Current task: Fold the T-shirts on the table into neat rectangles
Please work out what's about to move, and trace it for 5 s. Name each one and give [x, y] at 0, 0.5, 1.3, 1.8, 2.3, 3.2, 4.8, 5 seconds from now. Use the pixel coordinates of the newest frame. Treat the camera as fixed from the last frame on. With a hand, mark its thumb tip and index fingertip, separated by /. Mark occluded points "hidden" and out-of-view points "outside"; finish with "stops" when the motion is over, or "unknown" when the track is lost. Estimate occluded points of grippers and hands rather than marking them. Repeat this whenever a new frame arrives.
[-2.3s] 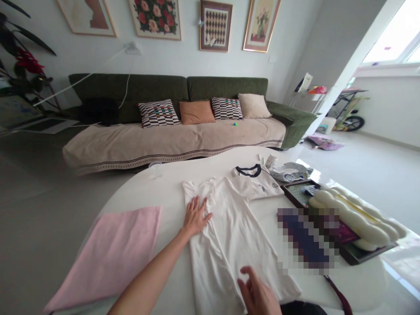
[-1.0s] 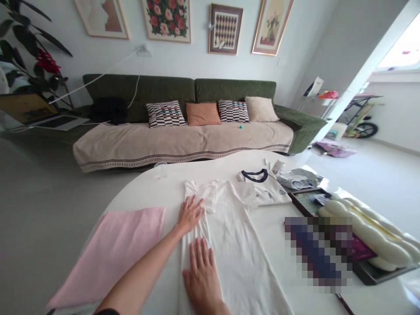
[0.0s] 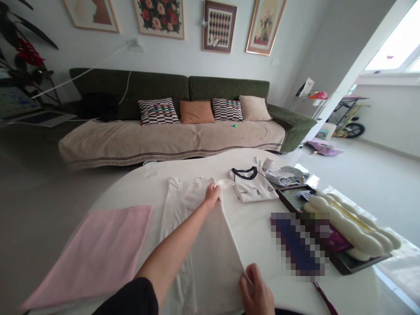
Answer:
white T-shirt with pink print: [202, 245] [186, 245] [186, 238] [188, 231] [184, 233] [179, 253] [170, 311] [182, 268]
left hand: [219, 189]/[220, 189] [185, 189]/[185, 180] [201, 239]/[200, 217] unknown

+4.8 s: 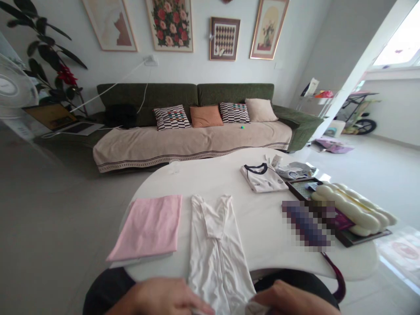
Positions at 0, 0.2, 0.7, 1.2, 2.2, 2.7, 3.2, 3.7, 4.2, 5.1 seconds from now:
white T-shirt with pink print: [218, 249] [218, 230] [216, 222] [213, 224] [218, 265] [225, 197] [223, 225] [232, 238] [242, 235] [281, 168]
left hand: [194, 298]/[204, 297] [201, 212]/[203, 215] [198, 199]/[200, 196] [212, 212]/[212, 200] [195, 230]/[197, 224] [206, 215]/[210, 205] [203, 227]/[207, 216] [247, 289]/[239, 261] [215, 252]/[214, 241] [259, 169]/[260, 167]
right hand: [263, 291]/[252, 293] [239, 213]/[234, 213] [230, 196]/[226, 195] [215, 212]/[214, 201] unknown

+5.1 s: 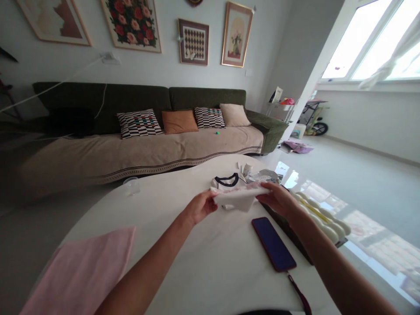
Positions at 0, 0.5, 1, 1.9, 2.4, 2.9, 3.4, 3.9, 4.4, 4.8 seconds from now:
pink T-shirt with colorful print: [82, 276] [82, 276] [82, 276] [55, 299] outside outside [169, 187] [179, 263] [183, 264] [189, 263]
left hand: [218, 196]/[220, 192] [226, 213]/[224, 210] [79, 278]/[88, 267] unknown
right hand: [261, 185]/[262, 184] [242, 199]/[242, 191] [217, 220]/[216, 210] outside unknown

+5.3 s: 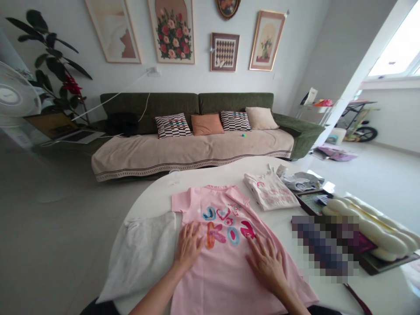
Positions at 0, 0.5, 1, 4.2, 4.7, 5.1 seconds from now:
pink T-shirt with colorful print: [226, 248] [225, 238] [225, 239] [235, 246] stops
left hand: [202, 238]/[201, 224] [201, 237]/[200, 221] [202, 237]/[199, 220] [195, 182]/[194, 185] [212, 188]/[212, 188] [213, 214]/[210, 203]
right hand: [250, 255]/[249, 239] [245, 196]/[243, 193] [231, 205]/[231, 196] unknown

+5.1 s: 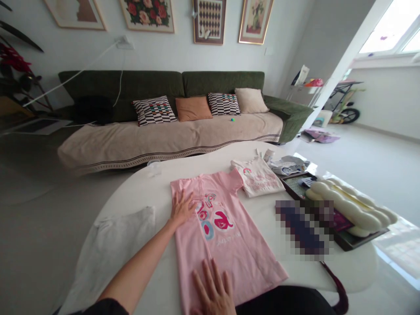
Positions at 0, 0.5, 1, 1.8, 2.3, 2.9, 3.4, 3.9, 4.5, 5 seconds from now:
pink T-shirt with colorful print: [220, 238] [221, 238] [219, 240] [210, 244] [208, 230] [201, 228] [200, 249] [204, 304] [207, 242] [207, 244]
left hand: [196, 205]/[193, 194] [235, 193]/[230, 186] [211, 182]/[212, 182] [196, 188]/[193, 178] [221, 186]/[217, 177] [212, 266]/[214, 234] outside/[208, 308] outside [184, 211]/[182, 205] [215, 225]/[218, 214]
right hand: [198, 307]/[196, 273] [276, 257]/[279, 246] [268, 271]/[260, 253] [239, 289]/[230, 264] [224, 271]/[225, 246] [240, 284]/[225, 255] outside/[228, 297] outside [232, 213]/[230, 215] [231, 224]/[229, 215]

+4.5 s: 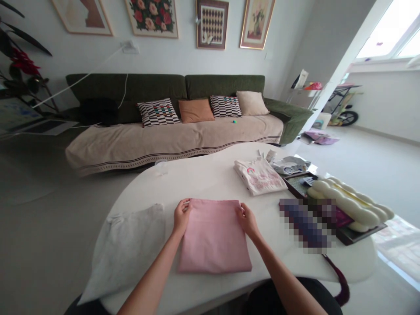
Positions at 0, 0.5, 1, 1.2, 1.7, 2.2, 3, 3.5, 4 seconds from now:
pink T-shirt with colorful print: [215, 236] [216, 237] [216, 234] [216, 236] [214, 236] [210, 236] [222, 289] [224, 252] [219, 247]
left hand: [192, 207]/[190, 202] [222, 220]/[225, 210] [222, 218]/[223, 205] [223, 217]/[223, 205] [218, 216]/[222, 204] [192, 206]/[193, 199] [200, 272]/[210, 251] [189, 245]/[187, 236] [203, 231]/[201, 214]
right hand: [237, 210]/[235, 211] [238, 218]/[236, 211] [243, 259]/[246, 240] [253, 260]/[253, 252] [219, 215]/[222, 202] [218, 217]/[223, 203] [201, 270]/[205, 238] [249, 229]/[248, 223] [233, 238]/[233, 220]

